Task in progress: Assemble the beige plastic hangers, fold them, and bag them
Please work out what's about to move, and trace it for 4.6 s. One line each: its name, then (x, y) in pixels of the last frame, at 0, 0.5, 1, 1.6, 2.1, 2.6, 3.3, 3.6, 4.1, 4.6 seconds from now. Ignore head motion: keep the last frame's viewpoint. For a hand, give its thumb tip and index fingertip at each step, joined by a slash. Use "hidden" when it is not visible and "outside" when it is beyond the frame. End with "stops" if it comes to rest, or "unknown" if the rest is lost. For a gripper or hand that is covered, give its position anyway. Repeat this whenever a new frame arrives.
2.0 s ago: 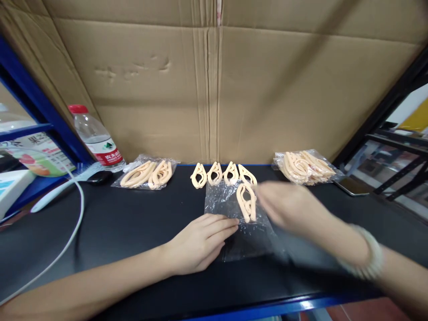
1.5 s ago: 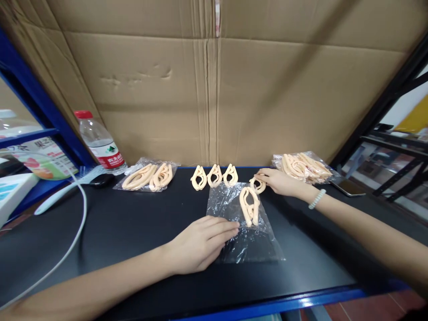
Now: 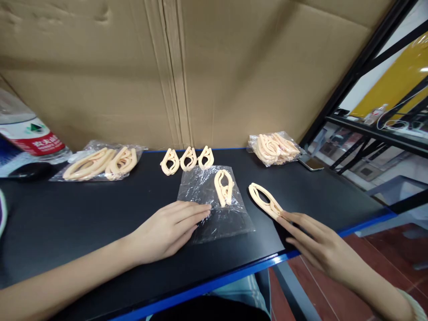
folded beige hanger: (265, 202) (267, 228) (220, 245) (188, 194) (190, 187) stops
folded beige hanger: (206, 159) (206, 159) (206, 159) (206, 159) (206, 159) (209, 160) (250, 180) (265, 200) (274, 229) (232, 232)
left hand: (195, 226)/(213, 215) (195, 227)/(213, 216) (194, 227)/(211, 213) (189, 229)/(209, 210) (188, 229)/(209, 211) (188, 231)/(208, 217) (191, 228)/(208, 220) (193, 228)/(210, 217) (197, 231)/(215, 213) (196, 233)/(215, 204)
right hand: (293, 240)/(278, 221) (324, 288)/(293, 264) (274, 311)/(236, 286) (199, 226)/(196, 222) (210, 213)/(211, 222) (221, 158)/(206, 156) (268, 195)/(256, 188) (280, 240)/(272, 212) (319, 308)/(296, 264) (259, 273)/(238, 264)

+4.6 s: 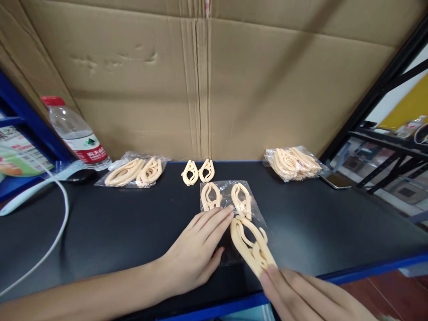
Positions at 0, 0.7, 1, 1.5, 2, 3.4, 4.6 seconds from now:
clear plastic bag: (231, 219) (232, 215) (235, 216) (234, 216) (234, 216) (230, 211) (231, 216)
folded beige hanger: (253, 247) (241, 195) (236, 194) stops
folded beige hanger: (207, 171) (207, 171) (207, 171) (207, 172) (245, 168) (214, 196) hidden
left hand: (217, 243)/(237, 216) (218, 249)/(239, 227) (216, 249)/(237, 225) (214, 253)/(236, 228) (215, 249)/(236, 225) (209, 246)/(229, 212) (210, 254)/(229, 228)
right hand: (284, 296)/(261, 283) (257, 229)/(245, 209) (242, 180)/(234, 180) (216, 165)/(204, 164) (258, 172)/(253, 168) (213, 231)/(210, 225) (194, 164)/(185, 168)

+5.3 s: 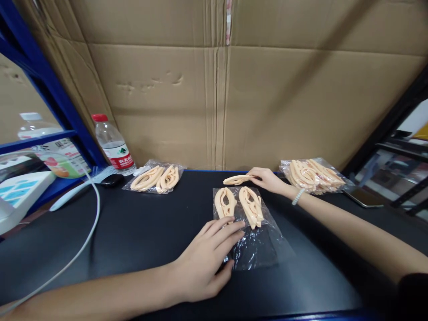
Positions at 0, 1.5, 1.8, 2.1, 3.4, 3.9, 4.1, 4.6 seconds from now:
clear plastic bag: (247, 227) (249, 228) (247, 226) (241, 210) (235, 207) (235, 206) (236, 205) (238, 204)
folded beige hanger: (238, 179) (240, 203) (240, 203) (238, 206) (236, 205) (236, 203) stops
left hand: (224, 261)/(247, 237) (211, 253)/(236, 245) (220, 242)/(226, 245) (218, 235)/(215, 243) (211, 222)/(218, 230) (216, 229)/(220, 232) (215, 224)/(217, 231) (214, 215)/(218, 224)
right hand: (250, 177)/(245, 179) (281, 220)/(262, 219) (276, 232)/(273, 235) (275, 222)/(278, 228) (267, 219)/(252, 216) (268, 219)/(259, 215) (270, 216)/(258, 217) (270, 214)/(264, 217)

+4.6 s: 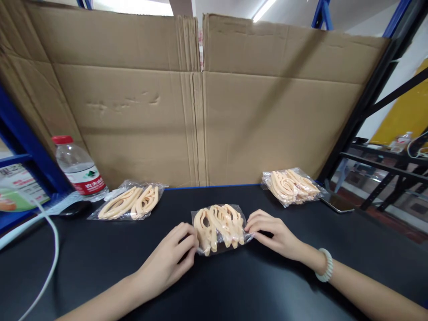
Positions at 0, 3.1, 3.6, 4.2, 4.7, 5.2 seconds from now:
clear plastic bag: (219, 228) (294, 182) stops
clear bag of beige hangers: (128, 202) (130, 204) (162, 216) (199, 232) (200, 235) (200, 236)
left hand: (194, 244)/(198, 254) (158, 204)/(149, 191) (181, 234)/(182, 207) (184, 223)/(181, 196) (184, 246)/(192, 202) (182, 229)/(187, 198)

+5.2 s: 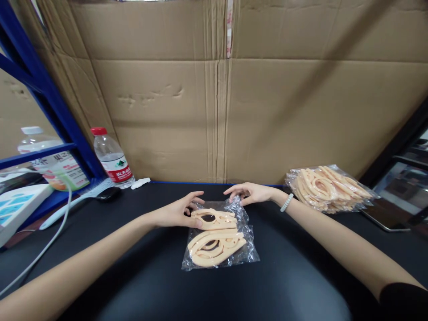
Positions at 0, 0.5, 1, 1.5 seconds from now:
left hand: (201, 225)/(205, 193) (194, 207)/(197, 197) (212, 229)/(210, 197) (221, 267)/(222, 214)
right hand: (237, 207)/(224, 195) (237, 205)/(232, 201) (236, 202)/(237, 200) (237, 199)/(239, 198)

